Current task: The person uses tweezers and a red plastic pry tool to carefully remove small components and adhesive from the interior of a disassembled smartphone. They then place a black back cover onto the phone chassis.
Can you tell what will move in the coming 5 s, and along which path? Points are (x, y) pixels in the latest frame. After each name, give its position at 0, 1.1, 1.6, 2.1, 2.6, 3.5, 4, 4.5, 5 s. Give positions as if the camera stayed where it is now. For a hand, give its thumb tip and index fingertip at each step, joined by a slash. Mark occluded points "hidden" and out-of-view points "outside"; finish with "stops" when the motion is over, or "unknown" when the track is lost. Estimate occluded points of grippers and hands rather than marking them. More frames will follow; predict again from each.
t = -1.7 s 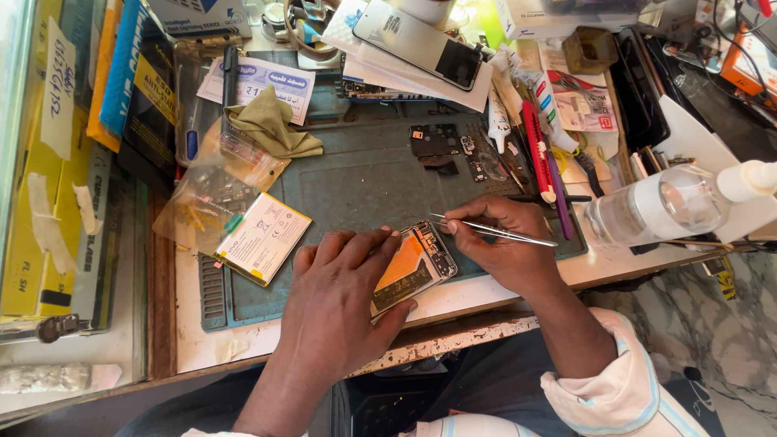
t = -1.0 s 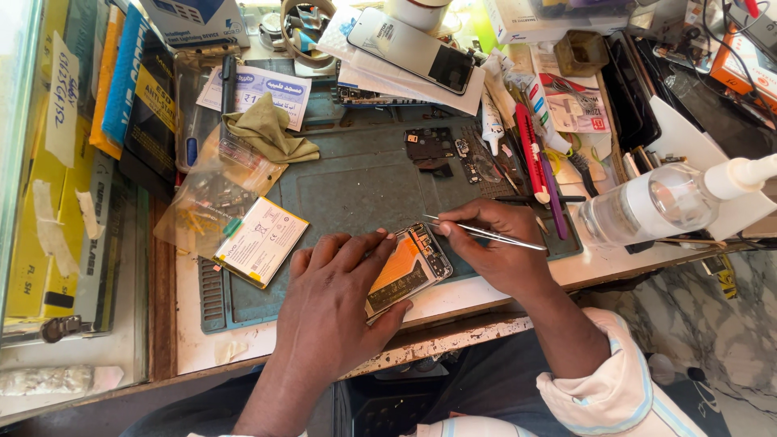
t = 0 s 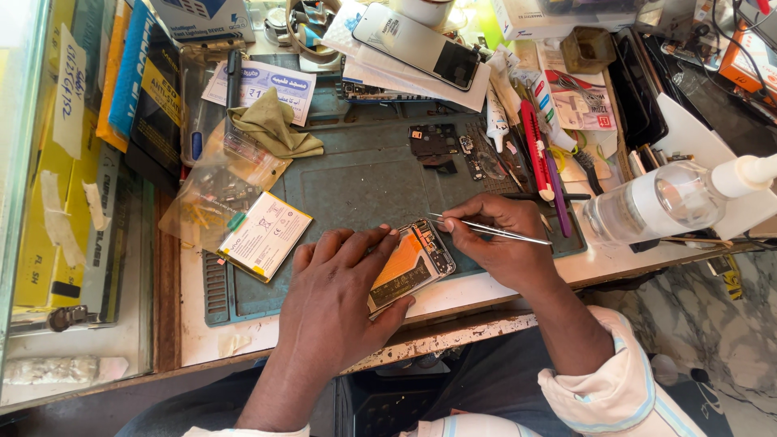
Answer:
metal tweezers: (490, 229) (493, 227) (492, 228) (491, 226) (493, 229) (496, 229) (465, 223) (442, 217) (552, 349)
opened smartphone chassis: (398, 268) (399, 270) (395, 269) (395, 268) (394, 269) (395, 269) (397, 270) (394, 271) (384, 274)
left hand: (404, 300)/(390, 232) (404, 303)/(390, 231) (402, 301)/(387, 233) (401, 301)/(387, 230) (402, 302)/(388, 232) (402, 301)/(388, 230) (403, 302)/(392, 231) (402, 304)/(389, 232) (415, 304)/(380, 216)
right hand: (449, 228)/(448, 220) (450, 226)/(449, 217) (448, 228)/(448, 221) (450, 224)/(450, 216) (448, 228)/(449, 221) (452, 227)/(452, 219) (434, 225)/(432, 212) (429, 227)/(427, 204) (523, 361)/(523, 358)

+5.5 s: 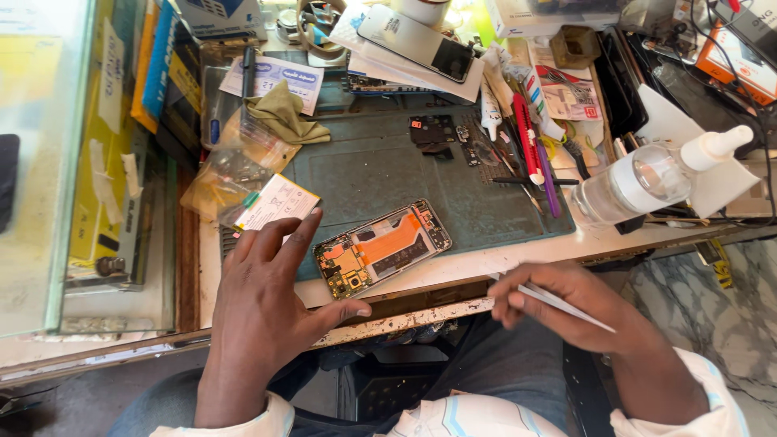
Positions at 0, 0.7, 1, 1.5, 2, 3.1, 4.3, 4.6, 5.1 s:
metal tweezers: (554, 301) (490, 228) (497, 237) (465, 186) (402, 186) (406, 194) (401, 194) stops
opened smartphone chassis: (382, 249) (400, 249) (409, 247) stops
left hand: (369, 313)/(313, 209) (359, 293)/(330, 222) (371, 289)/(347, 217) (370, 289)/(337, 228) (367, 279)/(338, 239) (369, 279)/(340, 247) stops
right hand: (513, 302)/(498, 300) (454, 278)/(463, 223) (458, 283)/(479, 231) (439, 193)/(414, 174) (377, 208)/(367, 194) (376, 218)/(369, 210) (372, 219)/(368, 211) stops

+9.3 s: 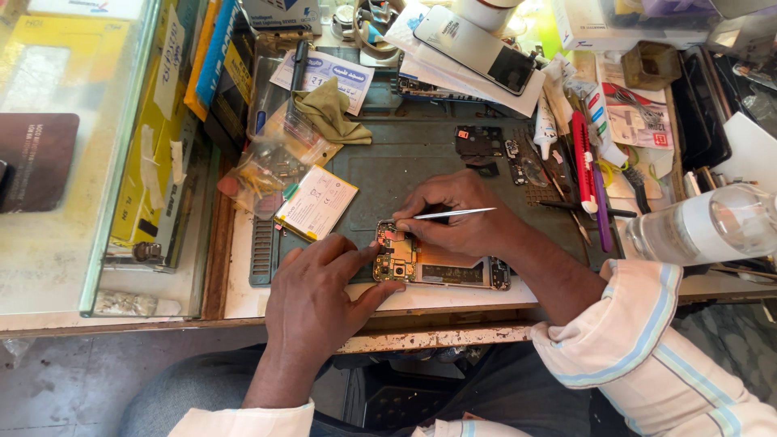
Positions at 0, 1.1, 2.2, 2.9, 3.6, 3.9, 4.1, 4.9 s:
left hand: (399, 289)/(371, 250) (400, 288)/(372, 250) (399, 289)/(372, 252) (398, 288)/(370, 250) (381, 219)/(370, 221) (380, 217)/(376, 213) (382, 216)/(374, 211) (402, 421)/(407, 407)
right hand: (407, 229)/(406, 223) (405, 232)/(403, 227) (404, 230)/(403, 221) (405, 232)/(405, 226) (409, 216)/(406, 208) (410, 217)/(408, 207) (410, 217)/(410, 207) (406, 218)/(400, 202)

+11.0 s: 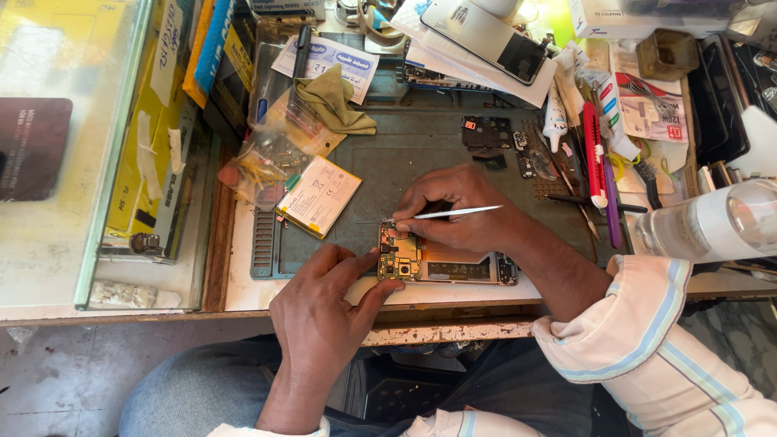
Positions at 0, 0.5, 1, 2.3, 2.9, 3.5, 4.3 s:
metal tweezers: (444, 214) (449, 212) (444, 213) (442, 211) (463, 144) (441, 185) (441, 185)
red utility knife: (594, 153) (594, 153) (594, 153) (594, 153) (594, 153) (596, 135) (476, 251)
right hand: (406, 229)/(403, 224) (410, 227)/(413, 221) (407, 228)/(407, 221) (406, 228)/(404, 219) (445, 164)/(468, 167) (570, 163)/(595, 139) (474, 240)/(470, 208)

